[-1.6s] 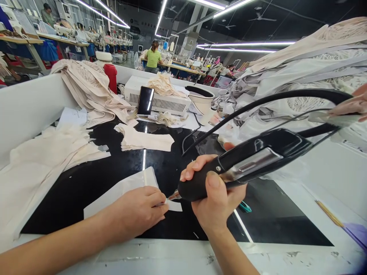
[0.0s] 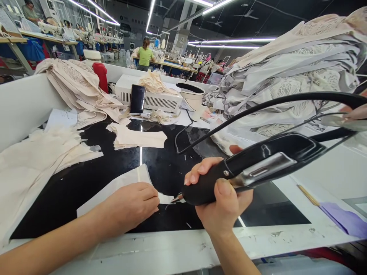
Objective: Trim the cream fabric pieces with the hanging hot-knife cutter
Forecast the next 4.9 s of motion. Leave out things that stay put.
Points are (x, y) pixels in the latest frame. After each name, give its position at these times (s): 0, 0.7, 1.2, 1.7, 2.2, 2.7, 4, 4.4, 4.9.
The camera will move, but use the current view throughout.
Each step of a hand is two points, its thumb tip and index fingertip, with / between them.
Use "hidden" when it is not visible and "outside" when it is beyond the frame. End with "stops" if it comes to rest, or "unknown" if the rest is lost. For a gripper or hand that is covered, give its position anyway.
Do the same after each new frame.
black hot-knife cutter: (248, 167) (242, 166) (228, 153) (214, 150) (206, 142) (198, 147) (204, 146) (203, 147) (205, 150)
cream fabric piece: (125, 186) (126, 183) (142, 195) (133, 209) (128, 210) (125, 212) stops
left hand: (159, 206)/(155, 212) (157, 204)/(157, 206) (137, 196)/(141, 202) (148, 191)/(157, 185) (144, 202)/(154, 188) (144, 206)/(153, 188) (145, 203)/(146, 194) stops
right hand: (217, 174)/(232, 150) (207, 171)/(223, 155) (201, 154)/(215, 148) (192, 153)/(202, 151) (182, 152)/(192, 149) (172, 154)/(184, 148) (176, 153)/(186, 149) (178, 151)/(188, 145) (179, 154)/(188, 149)

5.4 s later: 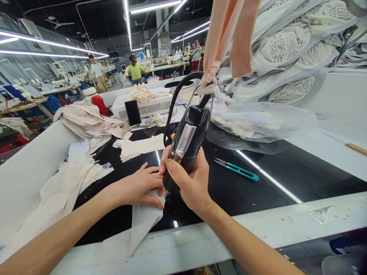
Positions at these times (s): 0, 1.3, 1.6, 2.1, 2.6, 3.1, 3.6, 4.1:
black hot-knife cutter: (187, 145) (191, 141) (189, 144) (206, 159) (218, 160) (191, 133) (177, 133) (177, 134)
cream fabric piece: (143, 220) (156, 201) (155, 204) (150, 210) (146, 214) stops
left hand: (160, 208)/(159, 198) (151, 210)/(158, 208) (138, 201)/(155, 203) (152, 184)/(164, 184) (150, 187)/(160, 187) (151, 190)/(161, 187) stops
right hand: (163, 159)/(173, 153) (160, 160)/(180, 145) (161, 159)/(175, 151) (181, 176)/(186, 152) (191, 177)/(194, 153) (169, 141)/(181, 129) (157, 142)/(168, 132) (158, 143)/(167, 134)

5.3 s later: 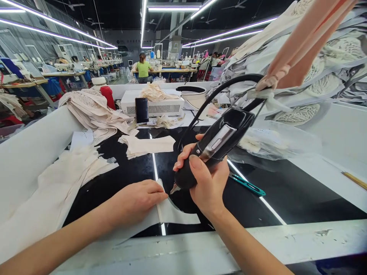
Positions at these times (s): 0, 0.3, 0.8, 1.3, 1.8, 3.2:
black hot-knife cutter: (214, 147) (211, 149) (204, 149) (214, 156) (215, 158) (259, 166)
cream fabric piece: (150, 217) (150, 218) (149, 220) (150, 220) (148, 218) (133, 206)
left hand: (154, 196)/(167, 200) (153, 200)/(166, 203) (155, 204)/(167, 205) (154, 204)/(166, 206) (151, 203)/(166, 206) (163, 217)/(175, 216)
right hand: (186, 153)/(196, 140) (183, 155)/(193, 146) (177, 156)/(188, 150) (183, 161)/(194, 153) (183, 162)/(192, 156) (208, 172)/(218, 165)

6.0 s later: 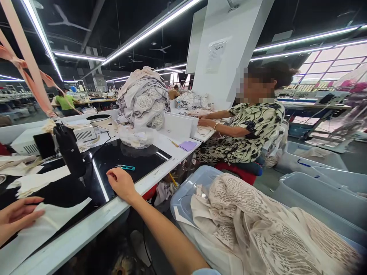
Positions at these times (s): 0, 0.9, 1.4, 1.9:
cream fabric piece: hidden hidden (15, 266) (49, 219)
right hand: (103, 177)/(105, 171) (109, 174)/(111, 167) (110, 172)/(111, 173) (58, 218)/(54, 220)

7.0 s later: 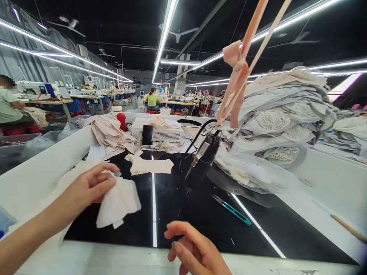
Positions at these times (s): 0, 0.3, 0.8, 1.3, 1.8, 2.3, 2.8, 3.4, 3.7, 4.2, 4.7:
black hot-knife cutter: (202, 162) (202, 162) (202, 162) (202, 162) (202, 162) (202, 162) (202, 162) (202, 162) (202, 162) (216, 164) (235, 196)
cream fabric piece: (118, 201) (144, 216) (149, 223) (149, 221) (150, 230) (145, 231) (145, 212) (143, 213) stops
left hand: (119, 177)/(117, 172) (162, 190)/(159, 187) (165, 200)/(160, 198) (165, 198)/(161, 192) (167, 214)/(168, 196) (131, 227)/(125, 234) (149, 211)/(157, 210) (153, 224)/(162, 214) (153, 226)/(162, 214) (154, 232)/(165, 226) (176, 245)/(170, 242)
right hand: (174, 239)/(164, 230) (164, 232)/(150, 234) (165, 216)/(163, 236) (156, 226)/(162, 247) (171, 216)/(157, 219) (171, 205)/(173, 217) (171, 191)/(167, 188) (181, 237)/(166, 237) (220, 200)/(229, 186) (202, 169)/(208, 163) (211, 206)/(218, 190)

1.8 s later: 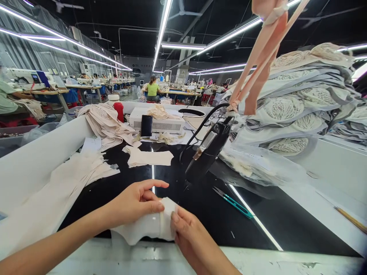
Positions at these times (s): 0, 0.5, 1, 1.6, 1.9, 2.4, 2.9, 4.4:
black hot-knife cutter: (208, 150) (208, 150) (208, 150) (208, 150) (208, 150) (222, 156) (244, 192) (237, 185)
cream fabric piece: (148, 224) (143, 223) (144, 204) (142, 204) stops
left hand: (166, 207)/(167, 188) (128, 220)/(123, 225) (148, 202)/(156, 202) (152, 215)/(162, 206) (152, 217)/(161, 206) (153, 223)/(164, 217) (175, 236)/(169, 233) (170, 232)/(174, 230)
right hand: (170, 211)/(155, 213) (171, 198)/(172, 209) (171, 183)/(167, 179) (180, 229)/(165, 229) (224, 195)/(236, 181) (206, 162)/(212, 154) (217, 204)/(224, 185) (203, 197)/(212, 188)

